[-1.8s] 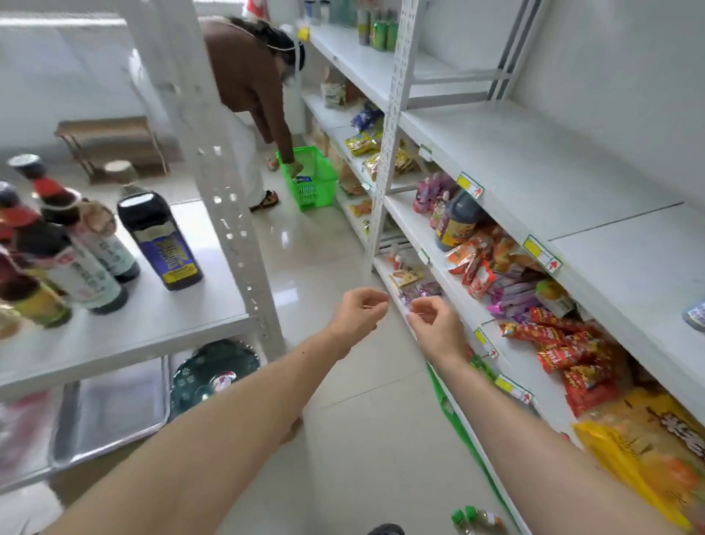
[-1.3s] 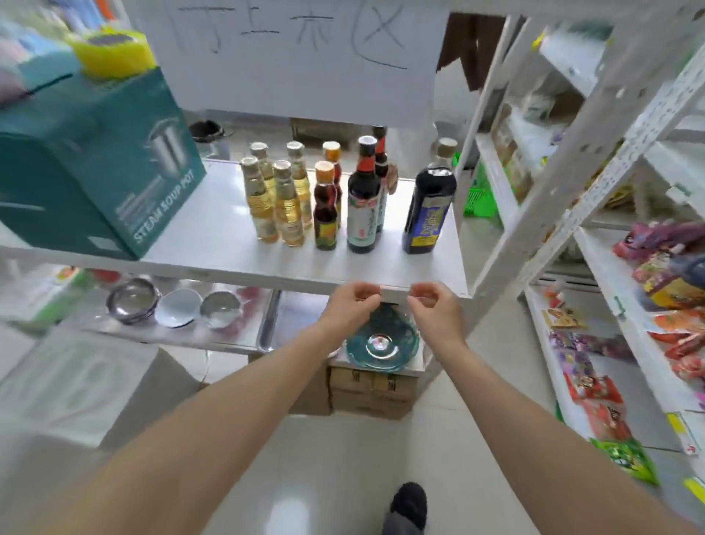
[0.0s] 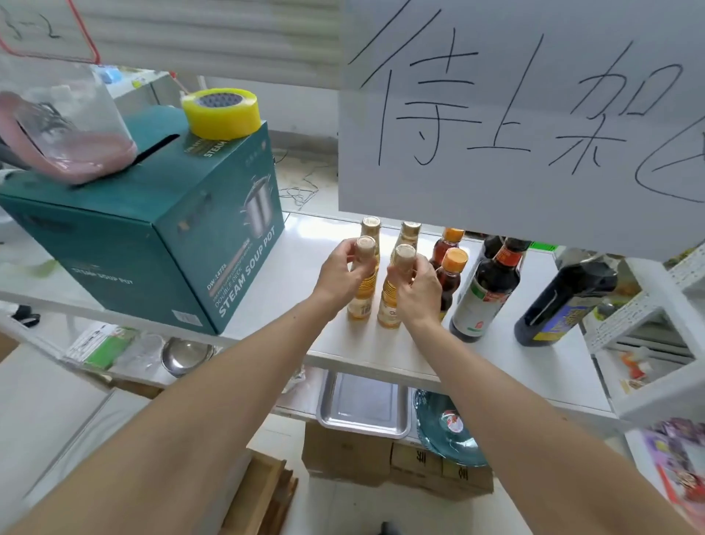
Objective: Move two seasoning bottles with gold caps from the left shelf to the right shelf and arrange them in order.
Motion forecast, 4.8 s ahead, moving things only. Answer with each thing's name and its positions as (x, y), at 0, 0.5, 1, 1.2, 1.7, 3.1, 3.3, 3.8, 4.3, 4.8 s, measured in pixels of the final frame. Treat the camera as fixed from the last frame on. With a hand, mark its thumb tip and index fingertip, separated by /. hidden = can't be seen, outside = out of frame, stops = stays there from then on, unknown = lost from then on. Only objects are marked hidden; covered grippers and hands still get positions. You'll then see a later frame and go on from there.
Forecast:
gold-capped bottle of yellow seasoning: (362, 280) (348, 288) (346, 290) (347, 289) (348, 293) outside outside outside hidden hidden
gold-capped bottle of yellow seasoning: (395, 287) (391, 300) (394, 301) (393, 300) (399, 307) outside outside hidden hidden hidden
left hand: (376, 255)/(368, 245) (350, 261)/(354, 247) (363, 269)/(347, 256) (365, 271)/(349, 256) (358, 275)/(358, 262) outside outside unknown
right hand: (389, 264)/(401, 261) (382, 276)/(394, 272) (382, 277)/(396, 272) (382, 278)/(396, 273) (390, 281)/(401, 281) outside outside unknown

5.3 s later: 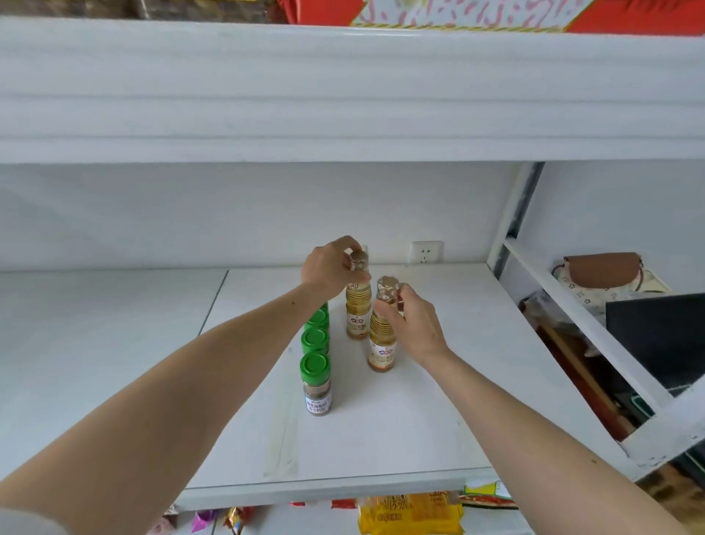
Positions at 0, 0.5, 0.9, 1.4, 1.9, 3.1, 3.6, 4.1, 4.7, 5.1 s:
gold-capped bottle of yellow seasoning: (358, 299) (357, 295) (356, 293) (344, 290) (340, 285) (342, 289) (347, 288) (347, 287) (355, 277) (355, 277)
gold-capped bottle of yellow seasoning: (383, 327) (377, 324) (377, 323) (360, 314) (351, 314) (357, 315) (361, 313) (357, 314) stops
left hand: (371, 278)/(363, 254) (371, 274)/(363, 253) (357, 262)/(361, 253) (350, 257)/(355, 249) (348, 252)/(357, 243) (352, 258)/(355, 248) (357, 252)/(361, 246) (354, 252)/(359, 244) (340, 252)/(339, 245) (285, 272)/(287, 260)
right hand: (375, 299)/(387, 300) (364, 299)/(379, 296) (368, 288)/(375, 280) (351, 278)/(359, 273) (344, 275)/(351, 269) (348, 280)/(357, 272) (351, 278)/(362, 271) (348, 279)/(360, 274) (360, 275)/(371, 264) (351, 280)/(350, 268)

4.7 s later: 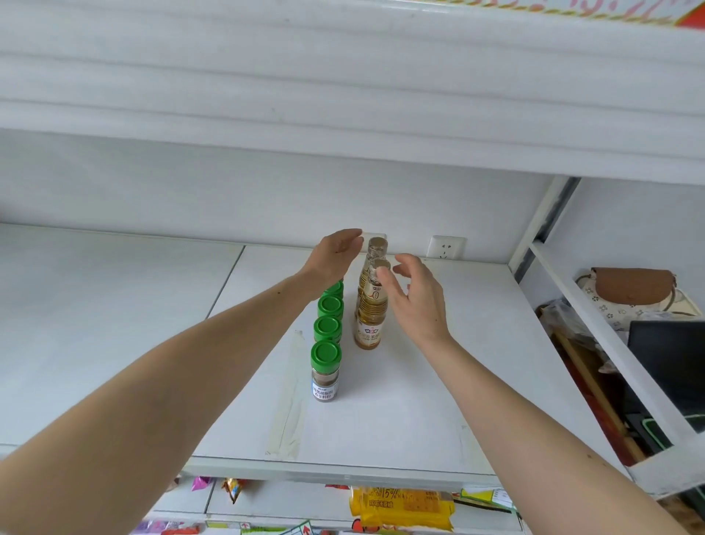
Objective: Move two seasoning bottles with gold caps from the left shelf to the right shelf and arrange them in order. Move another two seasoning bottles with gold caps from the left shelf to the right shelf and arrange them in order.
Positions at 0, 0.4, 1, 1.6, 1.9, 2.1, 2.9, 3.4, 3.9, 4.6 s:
left hand: (361, 242)/(361, 234) (304, 257)/(307, 245) (99, 513)/(103, 479) unknown
right hand: (380, 268)/(393, 257) (372, 273)/(372, 261) (184, 489)/(172, 465) unknown

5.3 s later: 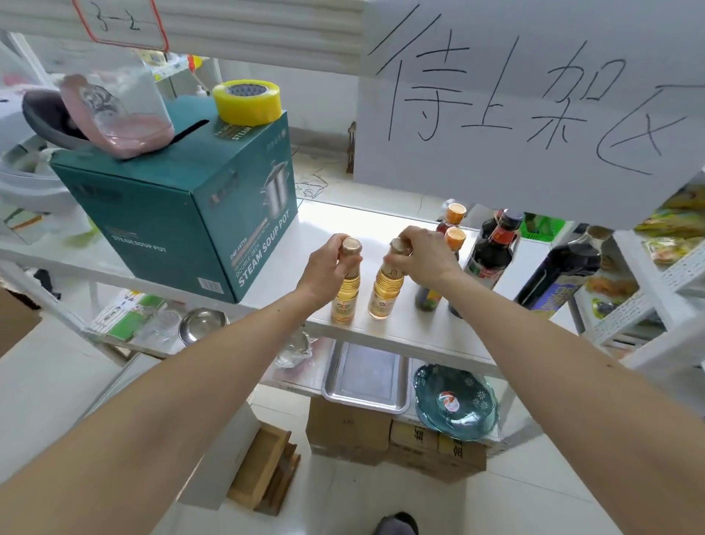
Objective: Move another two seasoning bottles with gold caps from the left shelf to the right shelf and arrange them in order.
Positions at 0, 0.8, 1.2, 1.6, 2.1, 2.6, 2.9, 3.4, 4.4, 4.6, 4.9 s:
gold-capped bottle of yellow seasoning: (347, 283) (558, 388) outside outside outside outside outside outside outside stops
gold-capped bottle of yellow seasoning: (389, 282) (636, 424) outside outside hidden hidden hidden hidden hidden hidden hidden
left hand: (358, 254)/(354, 245) (605, 369)/(603, 356) outside outside unknown
right hand: (388, 253)/(398, 244) (671, 395)/outside outside unknown

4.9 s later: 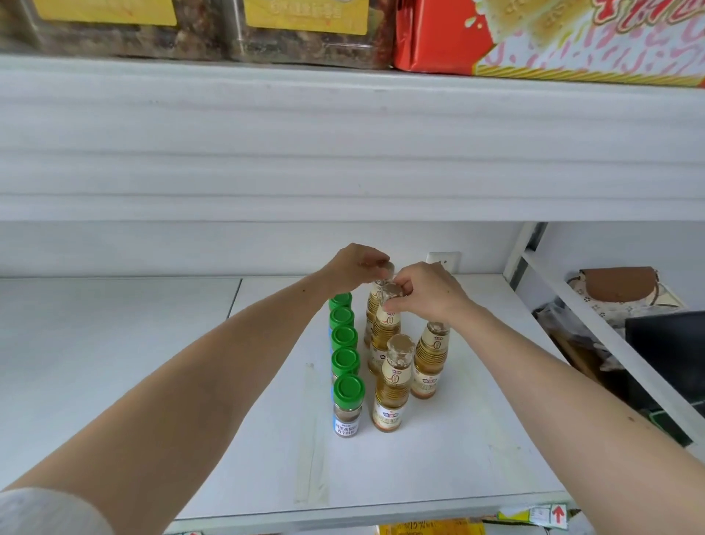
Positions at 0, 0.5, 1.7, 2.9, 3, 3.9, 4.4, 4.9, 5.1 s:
gold-capped bottle of yellow seasoning: (374, 302) (373, 294) (379, 264) stops
gold-capped bottle of yellow seasoning: (384, 327) (385, 318) (388, 301) stops
gold-capped bottle of yellow seasoning: (392, 385) (392, 385) (392, 385) (395, 380) (395, 381) (395, 379) (396, 365) stops
gold-capped bottle of yellow seasoning: (431, 356) (431, 356) (432, 358) (390, 312) (390, 311) (391, 313) (390, 320) stops
left hand: (390, 277)/(387, 272) (383, 267)/(381, 261) (381, 293)/(375, 276) (400, 358)/(401, 326) (399, 359)/(400, 328) (398, 367)/(390, 328) (377, 391)/(368, 346) outside/(281, 507) outside
right hand: (381, 309)/(397, 301) (382, 296)/(402, 293) (432, 341)/(436, 320) (384, 315)/(397, 313) (382, 317)/(400, 311) (406, 317)/(425, 310) (433, 343)/(440, 327) (377, 476)/(378, 450) outside

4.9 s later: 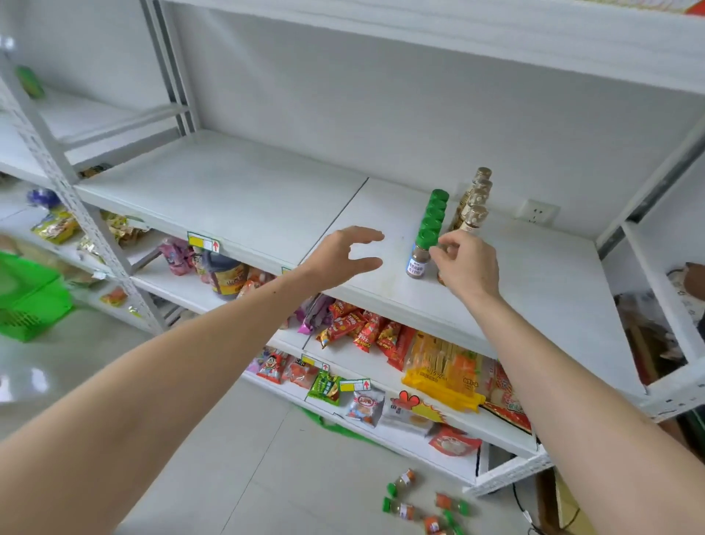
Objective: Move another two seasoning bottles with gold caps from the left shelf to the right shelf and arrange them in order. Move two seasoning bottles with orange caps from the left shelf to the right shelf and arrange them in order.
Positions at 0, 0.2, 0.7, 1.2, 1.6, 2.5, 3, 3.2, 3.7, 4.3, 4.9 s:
orange-capped bottle of reddish-brown seasoning: hidden hidden hidden hidden hidden hidden hidden hidden hidden outside (336, 479)
orange-capped bottle of dark seasoning: hidden hidden hidden hidden hidden hidden hidden hidden hidden outside (428, 457)
left hand: (380, 261)/(383, 237) (349, 301)/(349, 274) outside/(127, 532) unknown
right hand: (434, 247)/(439, 242) (398, 283)/(402, 272) (181, 513)/(190, 485) unknown

